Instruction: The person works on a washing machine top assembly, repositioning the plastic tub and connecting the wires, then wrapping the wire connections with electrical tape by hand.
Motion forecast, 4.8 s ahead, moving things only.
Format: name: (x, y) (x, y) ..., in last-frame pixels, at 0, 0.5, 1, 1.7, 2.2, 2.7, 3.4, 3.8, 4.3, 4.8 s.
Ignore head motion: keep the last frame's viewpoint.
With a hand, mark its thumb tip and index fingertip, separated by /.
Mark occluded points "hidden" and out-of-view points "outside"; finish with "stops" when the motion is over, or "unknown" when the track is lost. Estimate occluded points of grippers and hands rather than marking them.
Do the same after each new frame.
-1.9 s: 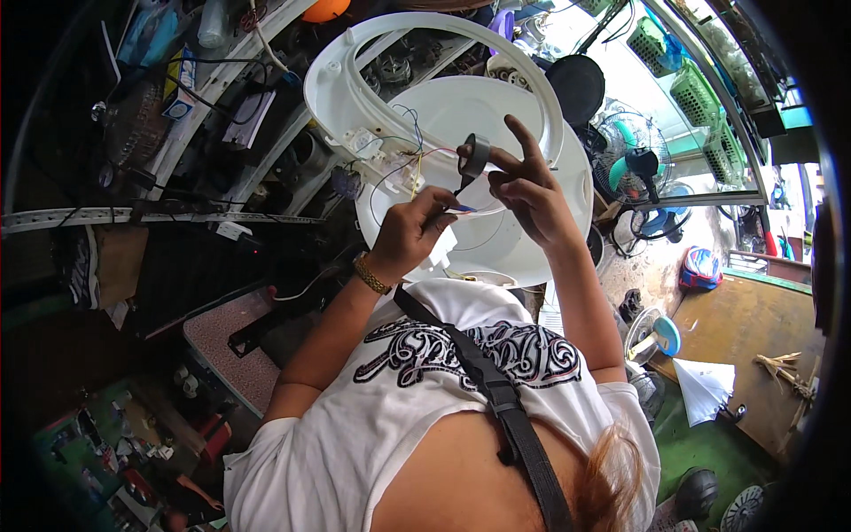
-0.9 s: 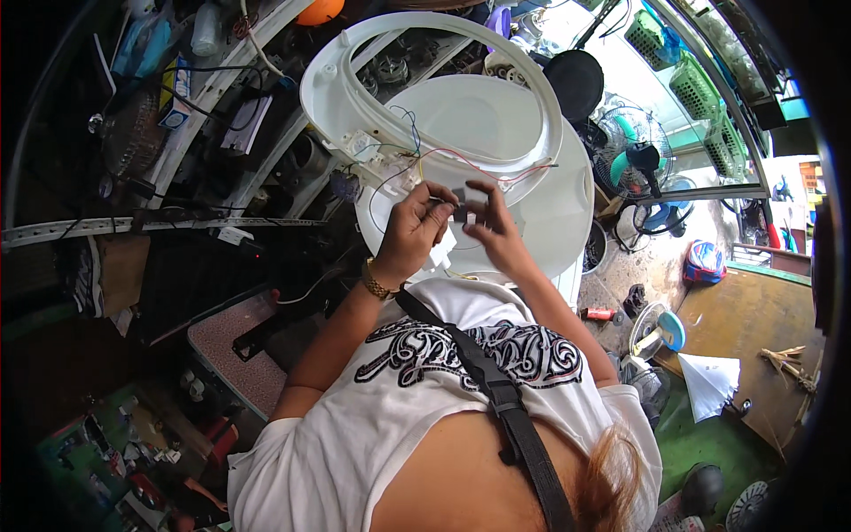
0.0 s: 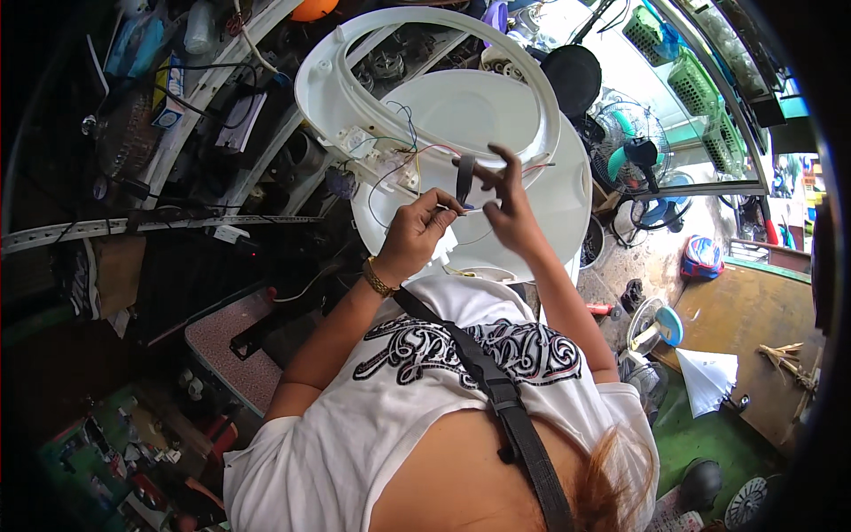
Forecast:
black electrical tape roll: (465, 176) (471, 229) (462, 202) (480, 158) (472, 201) (472, 202) (465, 229) (445, 239) (437, 205) (459, 237)
left hand: (453, 213)/(456, 210) (437, 194)/(438, 190) (441, 195)/(433, 194) (453, 211)/(447, 208) (448, 199)/(448, 203) (456, 207)/(458, 202) (454, 216)/(447, 212) (447, 250)/(436, 238) (440, 227)/(438, 193) (444, 228)/(453, 212)
right hand: (490, 207)/(491, 149) (495, 252)/(487, 190) (492, 242)/(492, 162) (498, 195)/(504, 119) (475, 221)/(470, 205) (470, 204)/(477, 199) (467, 209)/(464, 215) (463, 209)/(461, 219) (453, 239)/(458, 238) (469, 229)/(458, 220)

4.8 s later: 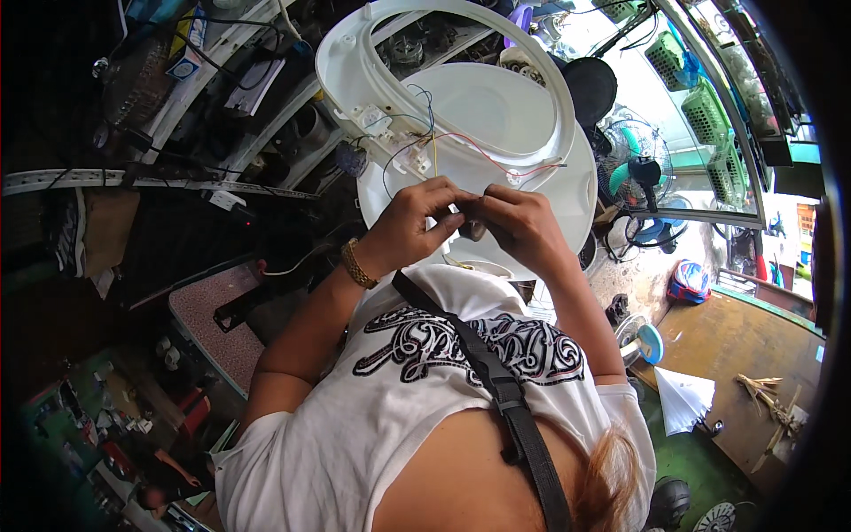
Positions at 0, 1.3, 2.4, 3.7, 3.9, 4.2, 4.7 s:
black electrical tape roll: (472, 226) (429, 194) (440, 217) (474, 234) (480, 236) (483, 240) hidden
left hand: (457, 215)/(468, 200) (407, 170)/(414, 165) (447, 185)/(435, 200) (456, 231)/(438, 199) (453, 226)/(444, 201) (444, 217)/(443, 215) (448, 222)/(446, 223)
right hand: (482, 219)/(474, 209) (634, 239)/(633, 237) (426, 226)/(441, 211) (457, 191)/(467, 220) (464, 191)/(477, 220) (462, 202)/(466, 223) (467, 231)/(467, 224)

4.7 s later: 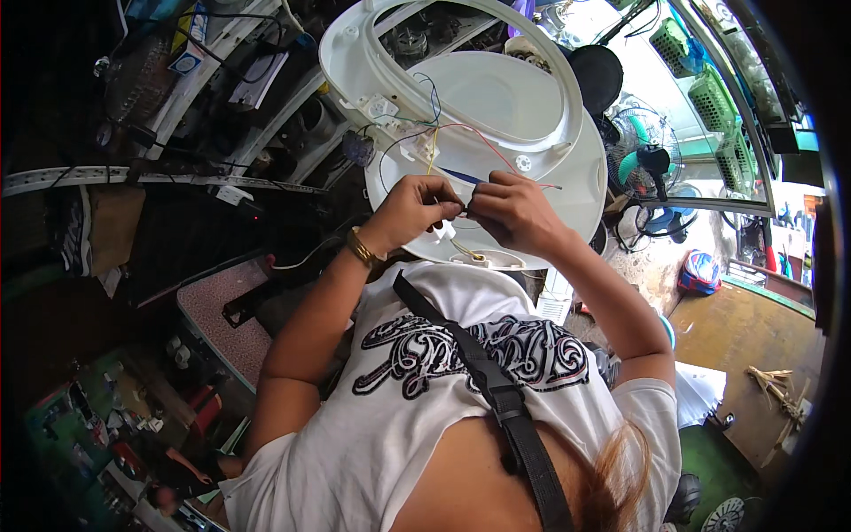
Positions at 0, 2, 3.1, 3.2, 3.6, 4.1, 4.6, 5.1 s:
black electrical tape roll: hidden (472, 170) (473, 136) (471, 138) (527, 154) (486, 164) (509, 164) (508, 159)
white washing machine top frame: (443, 76) (443, 76) (443, 76) (443, 76) (443, 76) (443, 76) (461, 72) (505, 94)
bundle of colored wires: (431, 146) (431, 130) (456, 144) (454, 144) (442, 147) (447, 148) (465, 149) (497, 162)
left hand: (458, 208)/(455, 209) (458, 174)/(450, 163) (406, 164)/(392, 155) (431, 196)/(423, 193) (414, 173)/(423, 168) (407, 167)/(390, 144) (477, 203)/(478, 190) (490, 197)/(497, 199)
right hand: (477, 217)/(477, 210) (469, 183)/(476, 140) (474, 135)/(466, 144) (477, 134)/(467, 143) (497, 160)/(507, 152) (459, 206)/(459, 198) (473, 196)/(484, 192) (492, 197)/(492, 183)

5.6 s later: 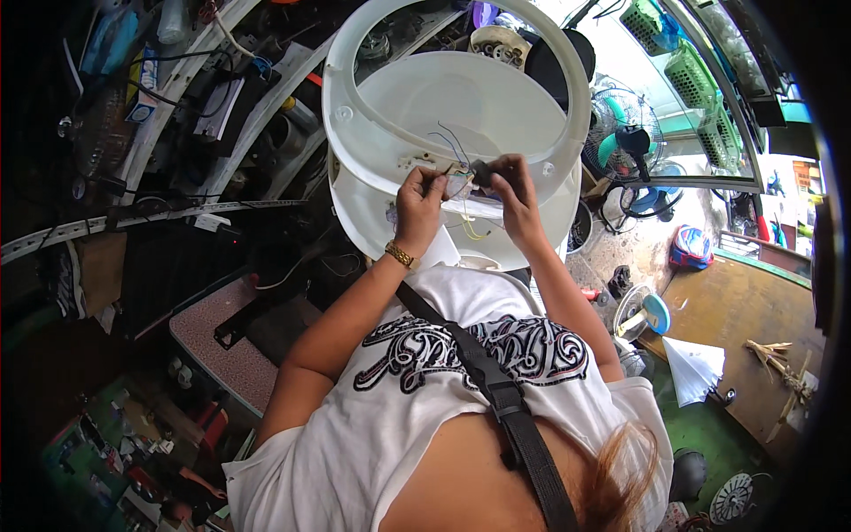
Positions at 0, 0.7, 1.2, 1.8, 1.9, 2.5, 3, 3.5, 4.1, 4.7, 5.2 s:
black electrical tape roll: (481, 174) (475, 184) (475, 189) (480, 186) (487, 181) (473, 195) (468, 185) (463, 175) (458, 169) (465, 211) (465, 194)
left hand: (448, 179)/(447, 181) (460, 186)/(455, 181) (457, 186)/(455, 180) (460, 192)/(458, 187) (460, 189)/(457, 182) (459, 190)/(454, 188) (457, 193)/(455, 184) (449, 193)/(443, 183) (459, 204)/(457, 197) (449, 210)/(452, 206) (447, 199)/(442, 193)
right hand: (487, 177)/(490, 166) (472, 191)/(484, 175) (483, 195)/(487, 179) (476, 183)/(472, 177) (480, 179)/(477, 174) (467, 187)/(466, 189) (468, 196)/(467, 187) (480, 207)/(497, 135) (483, 192)/(499, 129) (487, 232)/(493, 161) (490, 218)/(504, 140)

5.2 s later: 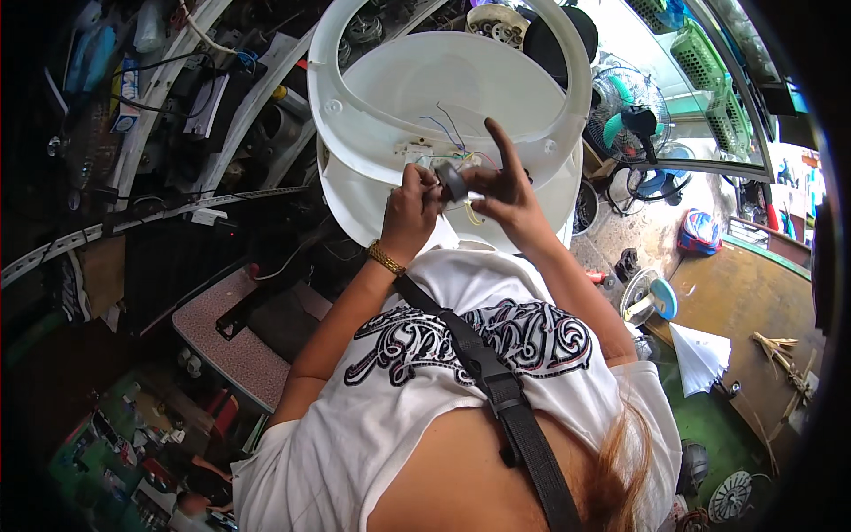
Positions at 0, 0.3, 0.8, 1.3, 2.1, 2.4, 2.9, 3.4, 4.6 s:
black electrical tape roll: (451, 182) (458, 201) (462, 191) (462, 141) (456, 202) (468, 171) (462, 215) (458, 185) (471, 143)
bundle of colored wires: (453, 160) (456, 163) (453, 162) (455, 179) (454, 162) (456, 165) (455, 161) (453, 159) (456, 170)
left hand: (437, 186)/(431, 180) (444, 191)/(449, 189) (439, 185)/(436, 178) (446, 194)/(448, 189) (438, 183)/(435, 178) (448, 193)/(451, 190) (439, 182)/(443, 179) (444, 184)/(439, 177) (451, 188)/(452, 183)
right hand: (477, 207)/(492, 124) (483, 223)/(485, 150) (487, 218)/(494, 134) (482, 169)/(495, 105) (490, 228)/(483, 136) (485, 200)/(487, 130) (484, 239)/(485, 159) (481, 221)/(490, 128) (487, 172)/(505, 105)

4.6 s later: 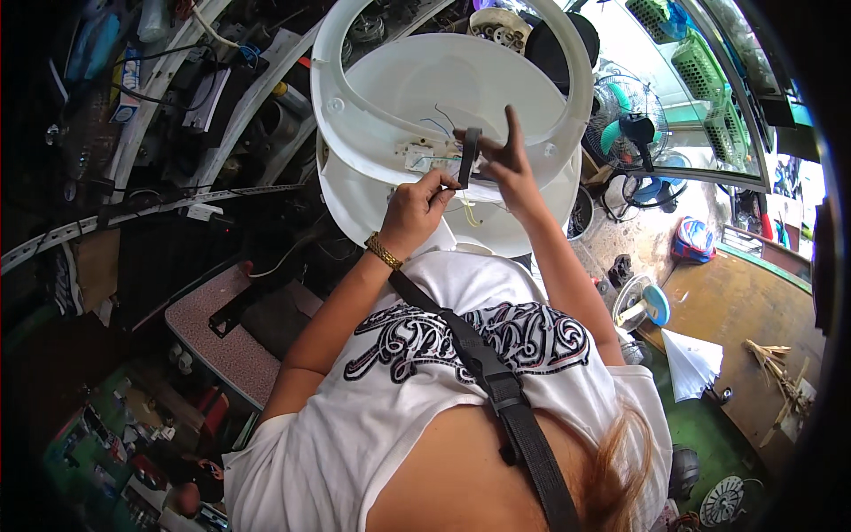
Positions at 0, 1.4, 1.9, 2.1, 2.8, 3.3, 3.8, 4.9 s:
black electrical tape roll: (471, 146) (463, 213) (431, 221) (415, 210) (446, 213) (439, 186) (431, 206) (459, 187)
bundle of colored wires: (455, 173) (453, 168) (445, 176) (443, 176) (443, 161) (443, 163) (448, 167) (445, 156)
left hand: (450, 191)/(450, 185) (446, 194)/(437, 189) (434, 220)/(428, 212) (412, 202)/(423, 205) (441, 190)/(443, 192) (411, 184)/(390, 153) (439, 210)/(421, 182) (451, 196)/(452, 186)
right hand: (485, 176)/(506, 109) (458, 193)/(459, 200) (458, 187)/(452, 192) (450, 199)/(448, 200) (456, 204)/(452, 194) (451, 194)/(451, 198) (460, 185)/(457, 192) (445, 206)/(450, 173)

